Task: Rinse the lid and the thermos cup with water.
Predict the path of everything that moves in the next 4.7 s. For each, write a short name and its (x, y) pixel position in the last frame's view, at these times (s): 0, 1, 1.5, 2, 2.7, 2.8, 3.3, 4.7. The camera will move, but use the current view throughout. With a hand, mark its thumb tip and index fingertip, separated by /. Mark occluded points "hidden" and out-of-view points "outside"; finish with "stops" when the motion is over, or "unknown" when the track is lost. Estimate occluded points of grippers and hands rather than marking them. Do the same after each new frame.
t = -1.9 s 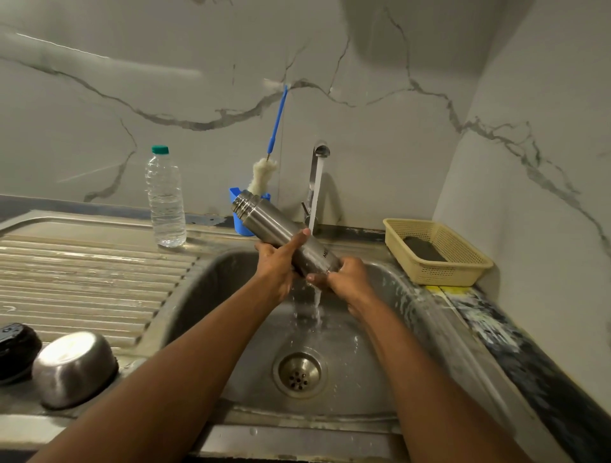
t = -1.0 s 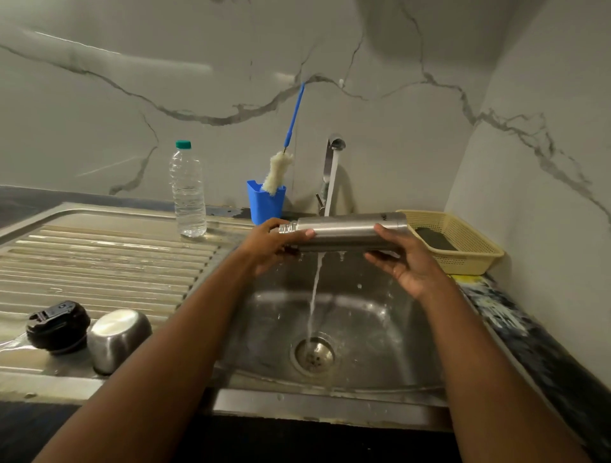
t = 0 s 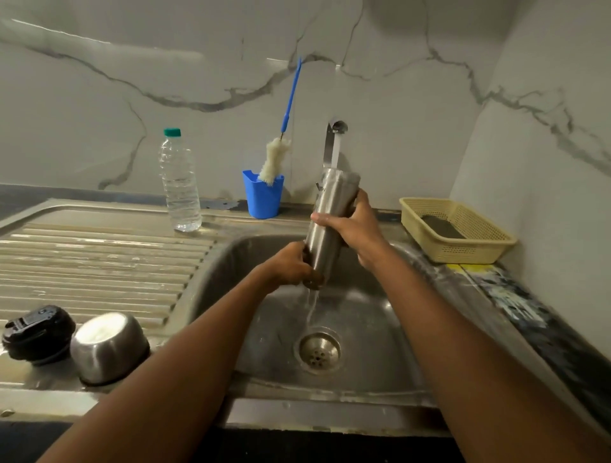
steel thermos flask: (329, 227) (324, 237) (317, 225) (298, 221) (260, 168) (257, 188) (217, 188) outside
left hand: (322, 281)/(318, 253) (339, 258)/(319, 229) (329, 261)/(308, 227) (306, 251)/(293, 213) (274, 205)/(257, 172) (270, 216)/(256, 186) (238, 218)/(210, 186) outside
right hand: (313, 216)/(344, 189) (308, 200)/(323, 193) (305, 223)/(328, 187) (282, 198)/(309, 153) (239, 136)/(280, 90) (233, 150)/(271, 105) (195, 145)/(227, 116) outside

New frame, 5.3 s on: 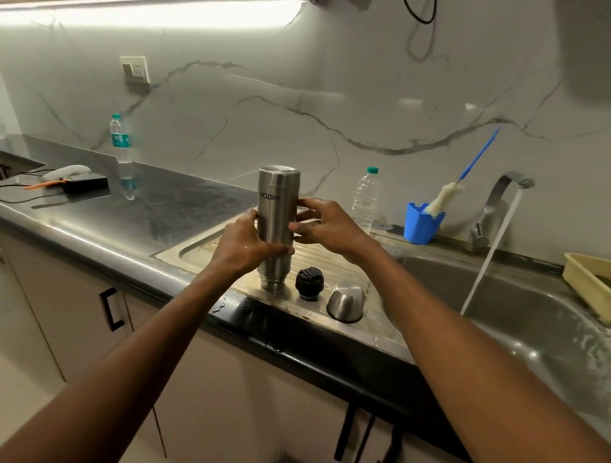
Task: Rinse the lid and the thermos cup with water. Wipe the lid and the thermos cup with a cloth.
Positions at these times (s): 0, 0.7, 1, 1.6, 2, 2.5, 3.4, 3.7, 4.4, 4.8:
olive green cloth: outside outside outside outside outside outside outside (610, 287) outside (532, 265)
left hand: (291, 250)/(267, 218) (386, 228)/(374, 192) (451, 251)/(448, 235) (450, 270)/(449, 269) (449, 271)/(447, 268) (450, 269)/(450, 266) (476, 296)/(488, 288) (470, 295)/(484, 285) (485, 289)/(493, 286) (494, 241)/(499, 267)
right hand: (294, 231)/(293, 202) (414, 228)/(413, 215) (498, 248)/(491, 250) (475, 224)/(486, 231) (486, 225)/(489, 235) (515, 236)/(512, 239) outside outside outside (531, 267)/(522, 250)

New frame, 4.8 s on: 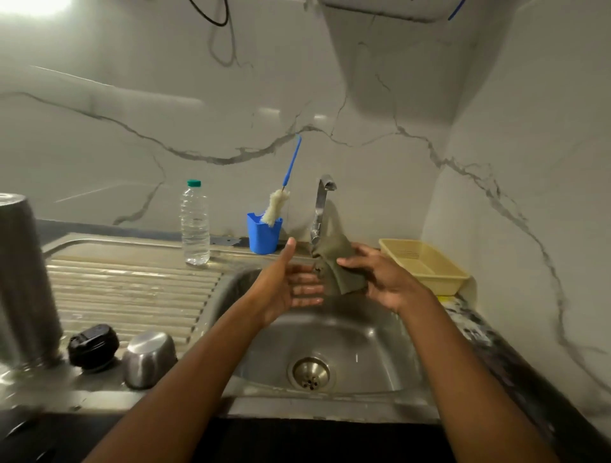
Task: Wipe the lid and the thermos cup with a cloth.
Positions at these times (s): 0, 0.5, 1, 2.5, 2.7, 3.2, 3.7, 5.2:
steel thermos cup: (149, 358) (149, 358) (149, 358) (278, 269) (273, 267) (274, 267) (271, 265) (262, 262)
olive green cloth: (338, 264) (305, 292) (286, 307) (301, 284) (290, 287) (291, 288) (289, 286) (281, 286)
left hand: (303, 248)/(315, 271) (292, 264)/(291, 263) (207, 329)/(199, 308) (280, 274)/(281, 274) (275, 268)/(276, 270) (281, 272)/(285, 273) (279, 275)/(273, 267) (276, 274)/(260, 262)
right hand: (335, 267)/(331, 250) (301, 284)/(297, 277) (277, 296)/(275, 283) (302, 263)/(300, 252) (288, 270)/(289, 253) (290, 270)/(291, 252) (289, 269)/(290, 252) (282, 274)/(276, 258)

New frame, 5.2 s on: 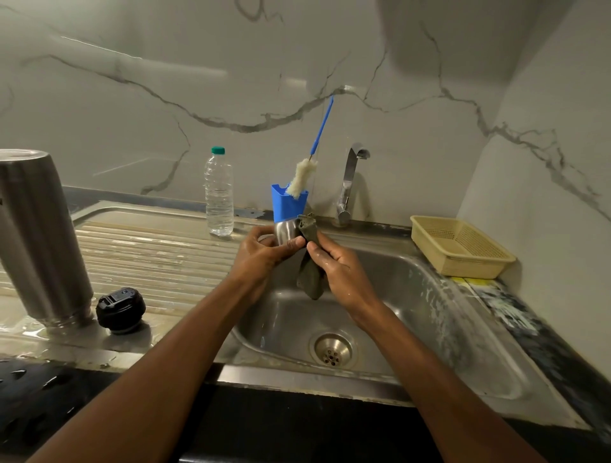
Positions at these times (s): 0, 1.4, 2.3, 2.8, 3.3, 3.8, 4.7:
steel thermos cup: (289, 233) (303, 237) (292, 235) (296, 234) (301, 239) stops
olive green cloth: (309, 258) (321, 258) (312, 260) (313, 260) (322, 263) stops
left hand: (305, 245)/(287, 233) (305, 245)/(296, 232) (301, 244)/(294, 233) (294, 237)/(298, 232) (309, 247)/(305, 236) (302, 247)/(301, 234) (310, 250)/(303, 236)
right hand: (311, 245)/(304, 228) (323, 237)/(315, 223) (315, 241)/(304, 226) (319, 239)/(311, 225) (323, 240)/(314, 229) (325, 239)/(319, 224) (325, 241)/(316, 231)

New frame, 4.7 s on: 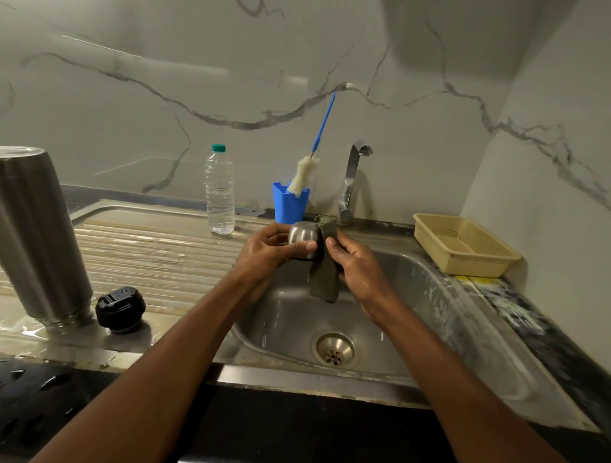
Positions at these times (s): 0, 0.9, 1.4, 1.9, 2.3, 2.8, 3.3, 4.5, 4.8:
steel thermos cup: (305, 239) (293, 235) (297, 230) (313, 249) (289, 245) (301, 250) (290, 239) (188, 301) (187, 322)
olive green cloth: (325, 262) (314, 260) (319, 259) (335, 267) (311, 263) (324, 262) (345, 267) (316, 278) (316, 280)
left hand: (312, 248)/(304, 234) (302, 242)/(298, 231) (298, 235)/(295, 232) (314, 265)/(316, 233) (303, 261)/(296, 232) (313, 268)/(300, 233) (288, 227)/(287, 232) (180, 322)/(202, 275) (180, 340)/(199, 293)
right hand: (327, 239)/(318, 229) (317, 245)/(307, 226) (324, 239)/(315, 227) (336, 239)/(322, 231) (312, 255)/(297, 230) (324, 247)/(316, 226) (355, 242)/(344, 237) (320, 247)/(310, 247) (318, 249)/(308, 246)

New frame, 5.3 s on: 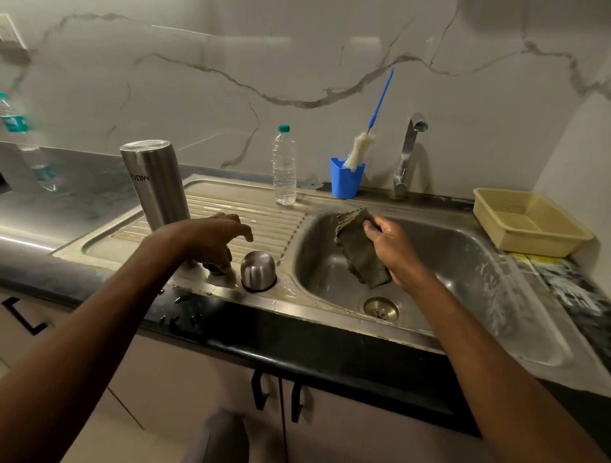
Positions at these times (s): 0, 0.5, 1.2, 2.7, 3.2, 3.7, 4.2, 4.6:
black thermos lid: (216, 264) (234, 234) (356, 214) (362, 211) (366, 214) (360, 211) (358, 212) (364, 211)
olive green cloth: (360, 248) (359, 244) (396, 227) (377, 236) (377, 238) (373, 234) (373, 236) (378, 235)
left hand: (225, 268)/(252, 239) (224, 246)/(241, 221) (365, 218)/(355, 208) (357, 213)/(361, 199) (371, 217)/(365, 206) (356, 211)/(355, 207) (362, 214)/(360, 203) (362, 214)/(357, 203)
right hand: (365, 220)/(356, 214) (366, 218)/(357, 213) (407, 207)/(403, 206) (379, 212)/(377, 197) (383, 209)/(378, 201) (379, 209)/(373, 199) (376, 211)/(371, 201) (382, 211)/(376, 204)

